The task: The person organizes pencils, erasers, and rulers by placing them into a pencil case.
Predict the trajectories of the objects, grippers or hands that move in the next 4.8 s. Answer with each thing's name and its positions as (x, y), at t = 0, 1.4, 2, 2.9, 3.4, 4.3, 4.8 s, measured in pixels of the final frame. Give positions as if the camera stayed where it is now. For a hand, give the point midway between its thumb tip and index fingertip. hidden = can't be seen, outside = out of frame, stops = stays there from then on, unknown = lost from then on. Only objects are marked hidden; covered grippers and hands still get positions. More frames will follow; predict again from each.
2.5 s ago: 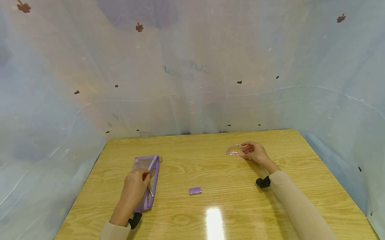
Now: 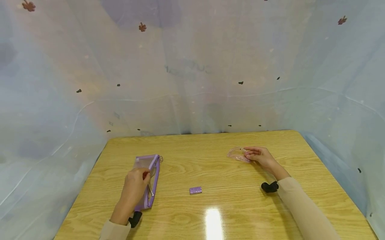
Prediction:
clear pink protractor: (239, 155) (229, 155) (222, 156) (216, 155) (212, 155) (203, 156) (196, 157)
right hand: (244, 153) (235, 153) (227, 154) (221, 153) (218, 153) (209, 154) (201, 155)

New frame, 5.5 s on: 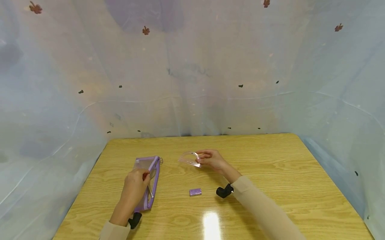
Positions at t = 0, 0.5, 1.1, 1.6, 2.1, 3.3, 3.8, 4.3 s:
clear pink protractor: (190, 159) (184, 161) (176, 164) (171, 166) (168, 166) (162, 169) stops
right hand: (195, 157) (188, 159) (180, 161) (175, 164) (172, 164) (166, 168) stops

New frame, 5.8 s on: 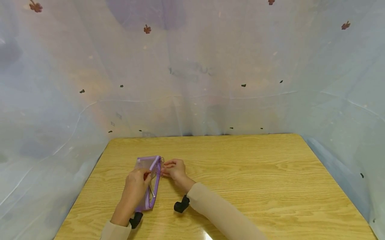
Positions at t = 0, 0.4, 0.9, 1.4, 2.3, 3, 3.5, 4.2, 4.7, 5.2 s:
right hand: (160, 168) (159, 169) (156, 169) (155, 169) (152, 170) (153, 169) (155, 167) (160, 163) (164, 164) (172, 165)

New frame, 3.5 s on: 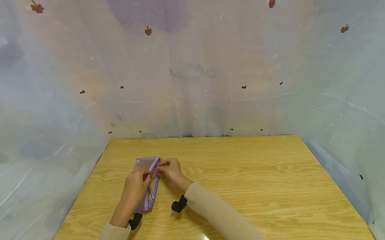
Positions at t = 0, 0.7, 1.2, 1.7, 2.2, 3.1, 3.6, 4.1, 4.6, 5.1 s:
right hand: (155, 168) (160, 164) (164, 165) (172, 166) (179, 167) (192, 178) (196, 186) (197, 191) (196, 195) (195, 196)

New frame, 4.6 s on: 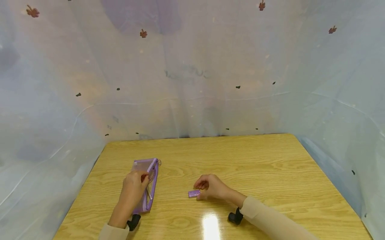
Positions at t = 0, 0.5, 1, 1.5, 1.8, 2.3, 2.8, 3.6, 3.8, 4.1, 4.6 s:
small purple eraser: (194, 194) (194, 194) (195, 193) (195, 193) (193, 191) (188, 186) (183, 185) (172, 184) (169, 182) (166, 179) (161, 176)
right hand: (193, 194) (193, 195) (193, 195) (193, 195) (191, 192) (187, 188) (181, 187) (170, 185) (167, 183) (164, 181) (160, 178)

